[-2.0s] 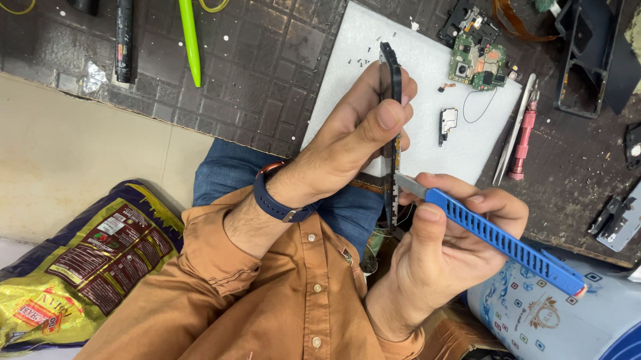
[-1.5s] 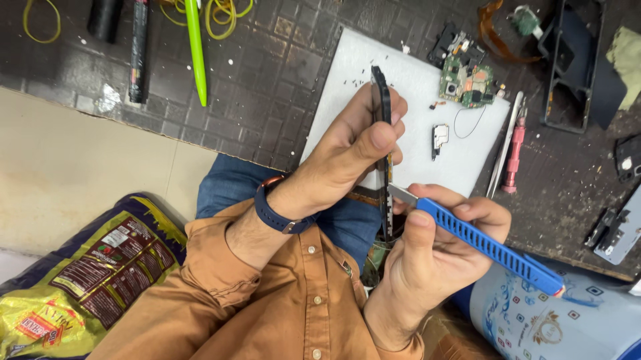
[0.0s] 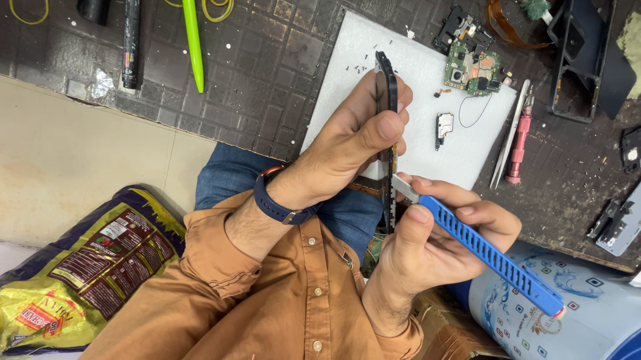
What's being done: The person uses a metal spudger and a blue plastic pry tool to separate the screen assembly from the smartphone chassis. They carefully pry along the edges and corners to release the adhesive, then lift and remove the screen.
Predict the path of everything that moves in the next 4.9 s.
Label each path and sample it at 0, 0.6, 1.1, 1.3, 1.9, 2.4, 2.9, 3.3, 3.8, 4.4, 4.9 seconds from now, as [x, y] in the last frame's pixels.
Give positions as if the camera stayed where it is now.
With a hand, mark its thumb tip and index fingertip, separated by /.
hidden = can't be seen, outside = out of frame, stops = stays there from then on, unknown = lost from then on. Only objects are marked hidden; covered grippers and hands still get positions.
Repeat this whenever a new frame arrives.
blue utility knife: [479, 245] [469, 245] [462, 235] [463, 233] [516, 185] [535, 162] [529, 164] [526, 164] [525, 126] [525, 104] [520, 101]
left hand: [387, 126]/[404, 109] [388, 122]/[404, 104] [390, 116]/[407, 104] [389, 115]/[410, 100] [392, 122]/[421, 91] [394, 131]/[429, 105] [398, 133]/[430, 110] [396, 133]/[426, 112] [394, 132]/[426, 110] [398, 132]/[425, 115] [393, 127]/[421, 116]
right hand: [420, 203]/[468, 212] [412, 203]/[463, 208] [409, 202]/[441, 197] [408, 205]/[440, 197] [458, 174]/[475, 164] [445, 140]/[494, 145] [436, 143]/[483, 147] [432, 145]/[478, 148] [434, 133]/[470, 131] [437, 130]/[463, 117] [433, 132]/[443, 126]

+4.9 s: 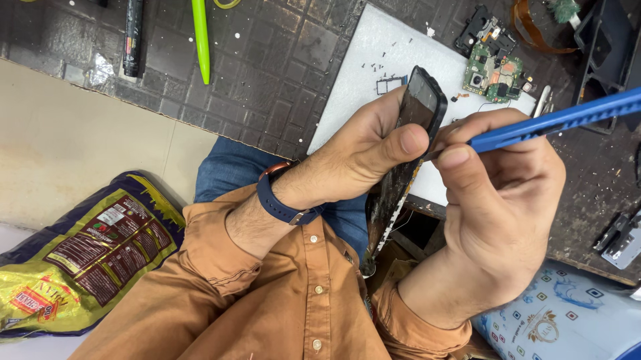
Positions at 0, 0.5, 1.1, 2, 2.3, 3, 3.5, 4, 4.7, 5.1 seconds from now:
black smartphone with cracked screen: [405, 162] [405, 165] [404, 166] [395, 165] [384, 159] [375, 155] [382, 156] [384, 156] [386, 155] [392, 157]
blue utility knife: [549, 123] [545, 76] [546, 108] [531, 91] [559, 129] [402, 176] [472, 107] [469, 94] [482, 91] [464, 87]
left hand: [410, 143]/[435, 128] [406, 146]/[439, 136] [406, 145]/[429, 140] [395, 126]/[426, 141] [386, 114]/[401, 138] [381, 122]/[404, 137] [385, 121]/[402, 140] [386, 125]/[400, 143] [393, 122]/[408, 137] [401, 125]/[412, 141]
right hand: [450, 149]/[461, 142] [449, 151]/[444, 143] [438, 158]/[450, 146] [437, 150]/[438, 135] [485, 159]/[476, 152] [383, 177]/[400, 149] [386, 157]/[402, 145] [402, 159]/[402, 156] [400, 162]/[404, 163] [410, 157]/[405, 149]

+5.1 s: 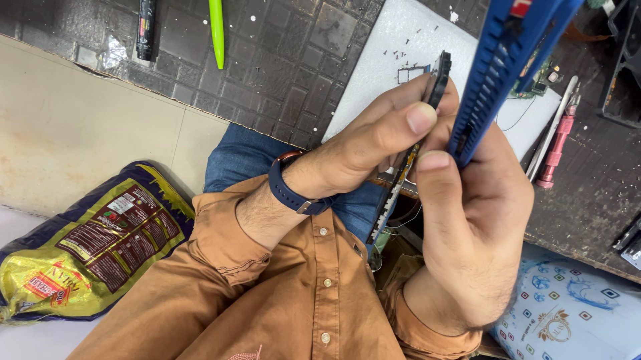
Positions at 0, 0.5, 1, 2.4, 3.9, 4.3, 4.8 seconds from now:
blue utility knife: [496, 75] hidden hidden hidden [585, 77] hidden outside
left hand: [424, 115]/[432, 134] [431, 105]/[440, 128] [430, 111]/[445, 129] [445, 129]/[473, 116] [444, 132]/[447, 134] [424, 124]/[439, 132] [416, 125]/[415, 132]
right hand: [431, 150]/[425, 142] [506, 151]/[468, 154] [554, 150]/[521, 143] [487, 137]/[492, 127] [486, 119]/[477, 102] [535, 126]/[522, 103] [626, 203]/[614, 179]

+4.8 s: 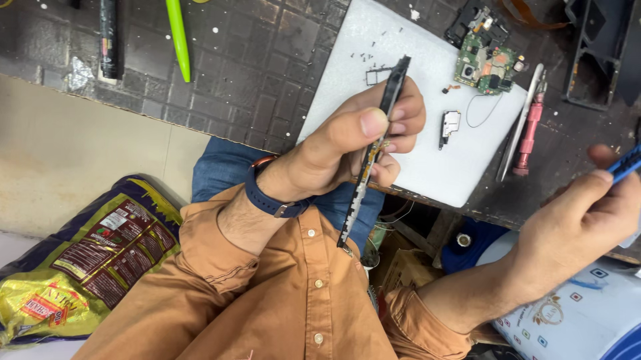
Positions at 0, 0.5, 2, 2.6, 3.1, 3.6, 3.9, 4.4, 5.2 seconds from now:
black smartphone with cracked screen: [373, 153] [379, 161] [385, 157] [399, 168] [401, 170] [402, 166] stops
blue utility knife: [626, 164] [584, 142] stops
metal tweezers: [521, 122] [521, 122] [609, 161] [532, 245] [534, 216] [528, 188] [524, 140] [505, 108] [506, 158]
left hand: [380, 124]/[387, 130] [392, 138]/[396, 134] [406, 139]/[408, 133] [412, 161]/[439, 108] [416, 170]/[442, 110] [421, 168]/[443, 109] [420, 168]/[445, 118] [420, 161]/[438, 140] [420, 152]/[444, 117]
right hand: [601, 181]/[588, 159] [553, 186]/[572, 181] [583, 174]/[564, 170] [498, 234]/[515, 223] [481, 211]/[496, 201] [480, 180]/[491, 177] [475, 152]/[473, 148] [459, 151]/[447, 145] [471, 183]/[467, 172]

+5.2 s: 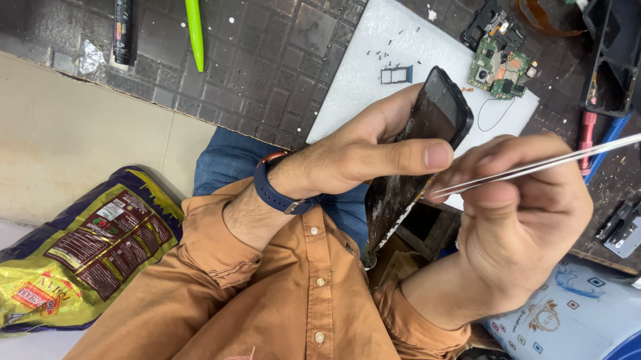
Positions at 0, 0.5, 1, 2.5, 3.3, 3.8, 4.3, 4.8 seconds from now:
black smartphone with cracked screen: [416, 163] [416, 161] [419, 161] [416, 157] [416, 154] [423, 151] [422, 155] [423, 157]
metal tweezers: [541, 166] [543, 172] [537, 169] [531, 159] [525, 272] [537, 262] [489, 241] [528, 236]
left hand: [440, 154]/[462, 119] [438, 156]/[456, 128] [440, 158]/[462, 119] [437, 171]/[456, 124] [438, 161]/[454, 106] [440, 161]/[454, 114] [443, 156]/[460, 113] [456, 156]/[462, 133]
right hand: [492, 188]/[484, 176] [508, 179]/[492, 172] [506, 179]/[490, 174] [504, 183]/[483, 165] [425, 166]/[455, 170] [440, 163]/[467, 178] [435, 164]/[468, 174] [447, 171]/[471, 166]

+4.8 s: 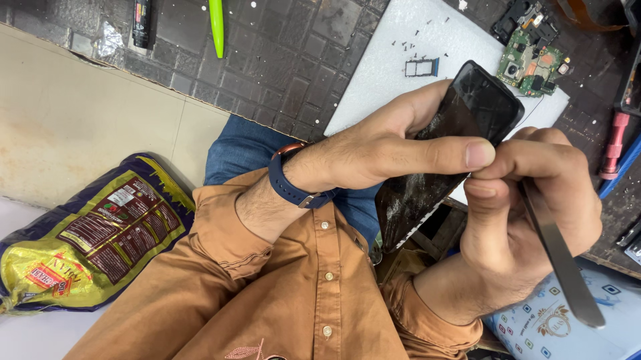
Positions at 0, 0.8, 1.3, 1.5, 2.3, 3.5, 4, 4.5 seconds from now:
metal tweezers: [556, 245] [568, 233] [566, 223] [566, 222] [583, 214] [551, 255] [538, 263] [554, 259]
left hand: [482, 157]/[485, 133] [482, 154]/[491, 133] [467, 152]/[497, 126] [469, 151]/[495, 126] [477, 140]/[490, 129] [481, 146]/[489, 119] [482, 137]/[487, 121] [488, 147]/[490, 127]
right hand: [471, 172]/[495, 168] [478, 179]/[496, 157] [478, 177]/[495, 157] [479, 177]/[496, 155] [502, 187]/[523, 163] [482, 176]/[499, 165] [475, 171]/[503, 164] [481, 175]/[507, 180]

